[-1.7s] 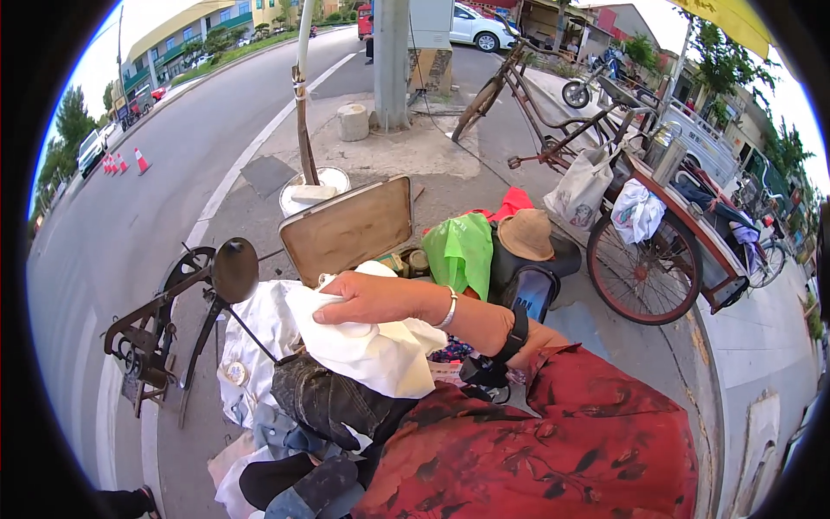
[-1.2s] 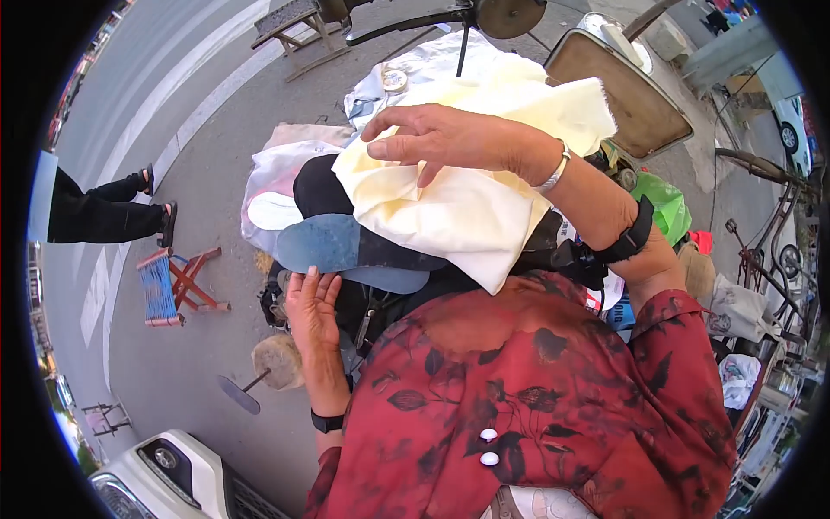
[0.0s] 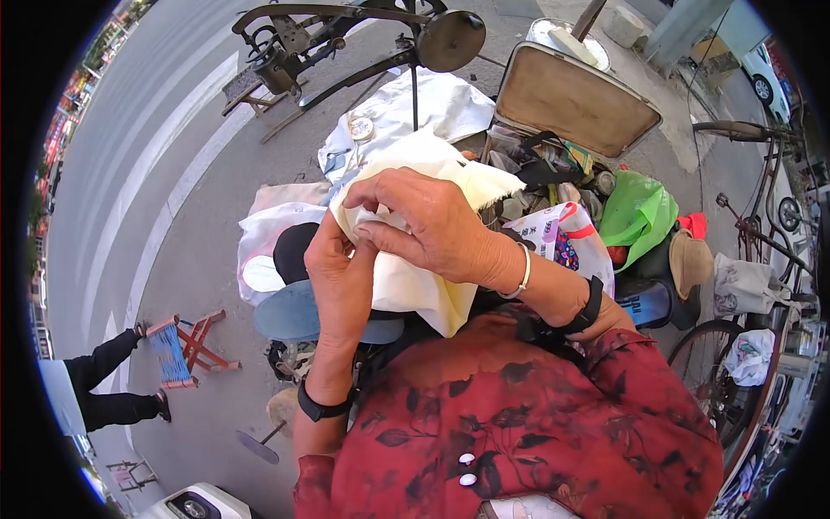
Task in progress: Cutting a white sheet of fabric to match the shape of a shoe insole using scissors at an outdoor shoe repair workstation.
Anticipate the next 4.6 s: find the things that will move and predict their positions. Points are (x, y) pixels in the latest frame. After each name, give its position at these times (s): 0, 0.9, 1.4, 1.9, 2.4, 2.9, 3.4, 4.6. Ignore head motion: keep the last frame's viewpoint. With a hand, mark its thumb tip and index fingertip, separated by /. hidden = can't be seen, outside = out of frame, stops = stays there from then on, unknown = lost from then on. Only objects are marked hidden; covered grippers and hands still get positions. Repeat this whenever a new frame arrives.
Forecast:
white fabric sheet: (428, 247) (328, 278) (434, 200) (592, 214) (442, 213) (423, 225) (518, 135) (428, 233)
left hand: (391, 226)/(365, 190) (244, 312)/(245, 287) (325, 323)/(324, 299) (462, 349)/(473, 323) (264, 240)/(287, 224) (280, 209)/(284, 197) (314, 114)/(315, 98) (309, 284)/(297, 248)
right hand: (377, 231)/(368, 199) (406, 171)/(405, 147) outside unknown

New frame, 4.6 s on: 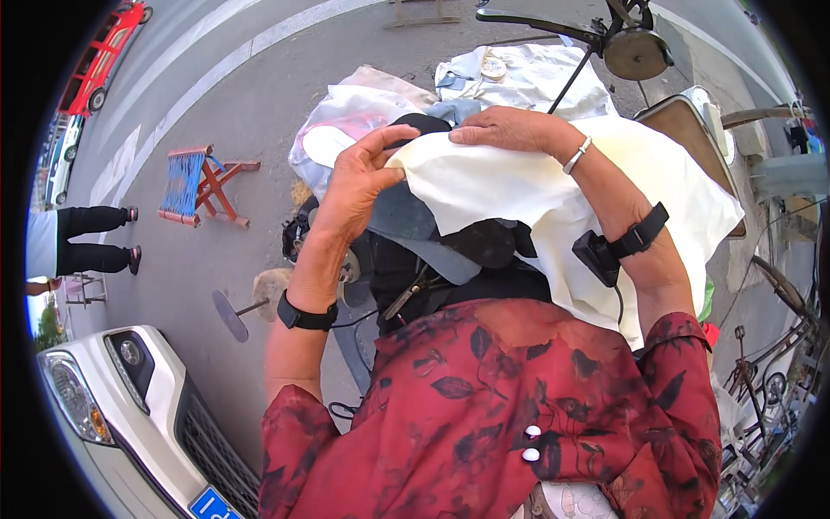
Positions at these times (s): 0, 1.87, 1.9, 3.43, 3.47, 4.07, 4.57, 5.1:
white fabric sheet: (558, 201) (603, 190) (601, 190) (504, 175) (510, 179) (524, 199) (500, 182) (504, 163)
blue and black insole: (434, 231) (434, 231) (434, 231) (434, 231) (434, 231) (434, 231) (409, 207) (387, 248)
left hand: (415, 178)/(421, 136) (581, 149)/(571, 108) (577, 145)/(569, 105) (305, 181)/(308, 175) (306, 191)/(308, 185) (419, 239)/(416, 190) (395, 222)/(381, 164) (332, 240)/(326, 183)
right hand: (458, 139)/(471, 137) (561, 60)/(571, 49) (550, 54)/(560, 44) (559, 296)/(558, 269) (559, 294)/(558, 267) (585, 317)/(583, 298) (544, 261)/(539, 246) (465, 248)/(454, 195)

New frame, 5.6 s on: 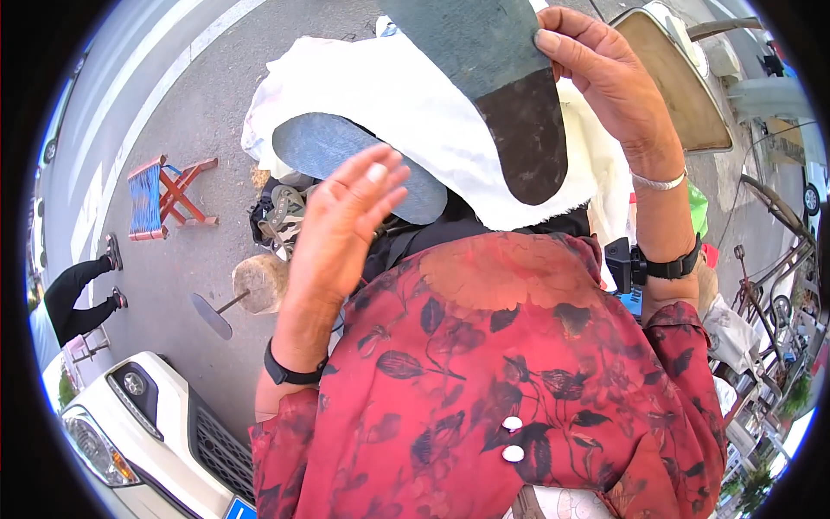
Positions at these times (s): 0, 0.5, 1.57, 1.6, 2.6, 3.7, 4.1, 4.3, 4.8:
white fabric sheet: (421, 110) (474, 70) (469, 62) (468, 61) (520, 110) (503, 92) (544, 99) (544, 104) (536, 115)
blue and black insole: (499, 78) (451, 142) (466, 150) (466, 150) (453, 146) (461, 154) (427, 154) (417, 154) (396, 144)
left hand: (380, 165)/(391, 152) (478, 193)/(483, 179) (507, 211)/(513, 192) (508, 213)/(514, 193) (501, 193)/(511, 198) (495, 174)/(499, 170) (492, 202)/(495, 193) (473, 195)/(477, 191) (465, 180)/(469, 165)
right hand: (552, 38)/(531, 33) (479, 111)/(475, 112) (483, 110)/(478, 111) (483, 110)/(478, 110) (567, 215)/(549, 232) (550, 220)/(554, 236) (527, 219)/(525, 233) (524, 219)/(519, 233) (637, 229)/(625, 234)

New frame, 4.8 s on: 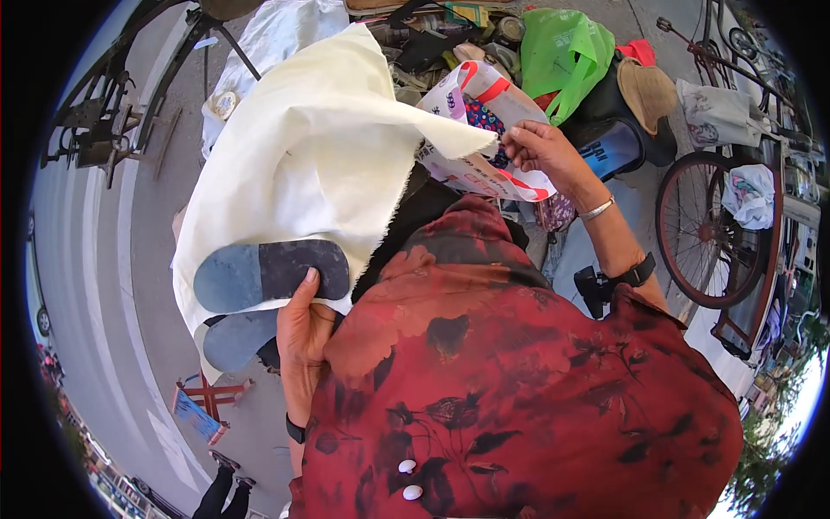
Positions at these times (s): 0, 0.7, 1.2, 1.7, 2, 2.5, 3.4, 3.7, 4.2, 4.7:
white fabric sheet: (311, 162) (258, 166) (240, 196) (257, 179) (304, 166) (332, 172) (308, 178) (300, 168) (279, 146) (287, 131)
blue and black insole: (272, 274) (172, 253) (186, 260) (197, 271) (200, 285) (187, 291) (188, 293) (211, 286) (202, 258) (213, 250)
left hand: (316, 273)/(312, 255) (207, 236)/(209, 220) (209, 250)/(205, 230) (226, 268)/(219, 245) (232, 288)/(232, 265) (234, 302)/(235, 283) (240, 303)/(241, 278) (247, 288)/(243, 265) (241, 260)/(234, 233) (252, 253)/(247, 232)
right hand: (517, 129)/(511, 143) (481, 178)/(474, 178) (461, 188)/(444, 186) (461, 129)/(445, 126) (493, 109)/(479, 100) (505, 184)/(493, 174) (448, 222)/(434, 219) (426, 210)/(411, 210) (439, 189)/(421, 188) (599, 129)/(574, 113)

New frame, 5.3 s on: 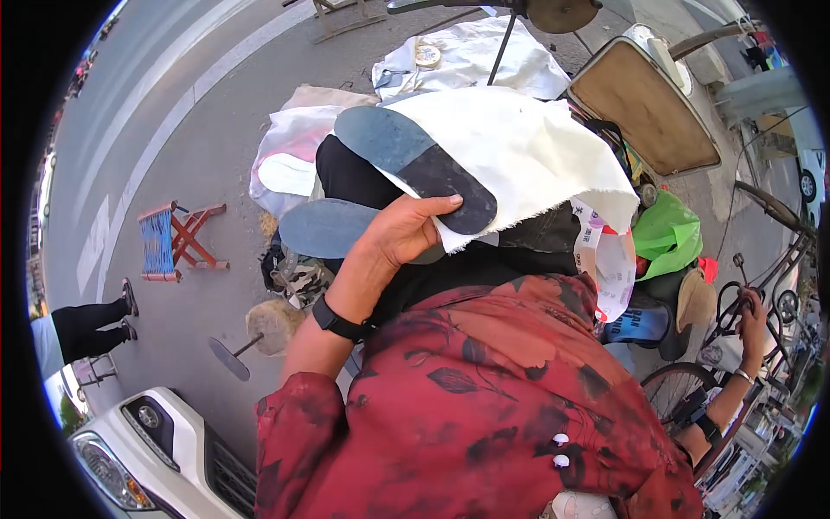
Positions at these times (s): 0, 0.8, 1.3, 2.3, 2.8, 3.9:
white fabric sheet: (506, 149) (485, 131) (481, 131) (496, 147) (511, 153) (508, 153)
black scissors: (744, 309) (535, 163) (536, 165) (570, 271) (551, 269) (538, 257)
right hand: (751, 306)/(749, 292) (550, 218)/(545, 174) (538, 195)/(559, 151) (568, 295)/(567, 250) (559, 289)/(539, 266) (530, 274)/(533, 250)

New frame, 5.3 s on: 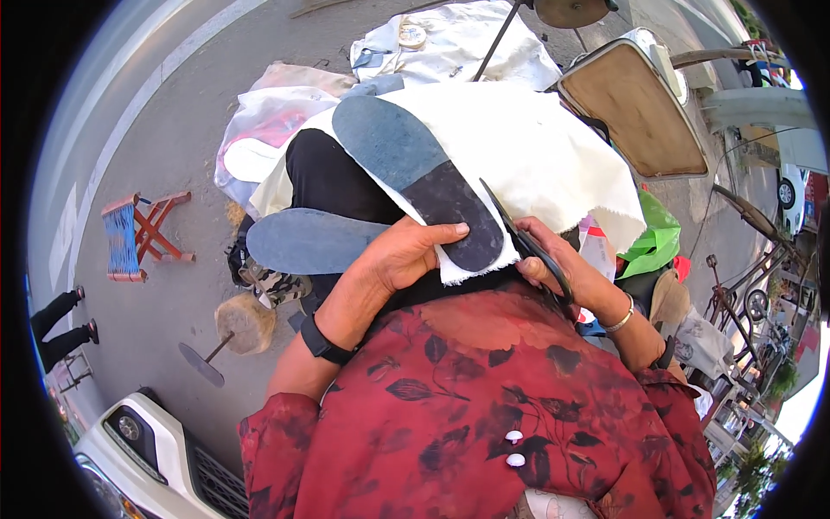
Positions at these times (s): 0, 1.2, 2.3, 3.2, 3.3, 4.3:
white fabric sheet: (506, 149) (497, 142) (507, 142) (502, 128) stops
blue and black insole: (419, 179) (418, 187) (423, 195) (427, 196) (429, 195) (438, 215)
black scissors: (521, 241) (501, 217) (483, 193) (512, 220) (510, 220) (601, 195)
left hand: (472, 229)/(482, 206) (468, 236)/(479, 212) (472, 247)/(482, 219) (478, 251)/(489, 223) (478, 251)/(488, 223) (419, 175)/(416, 156)
right hand: (523, 263)/(515, 236) (501, 231)/(489, 209) (484, 207)/(467, 185) (501, 243)/(508, 204) (498, 242)/(504, 203) (581, 210)/(591, 172)

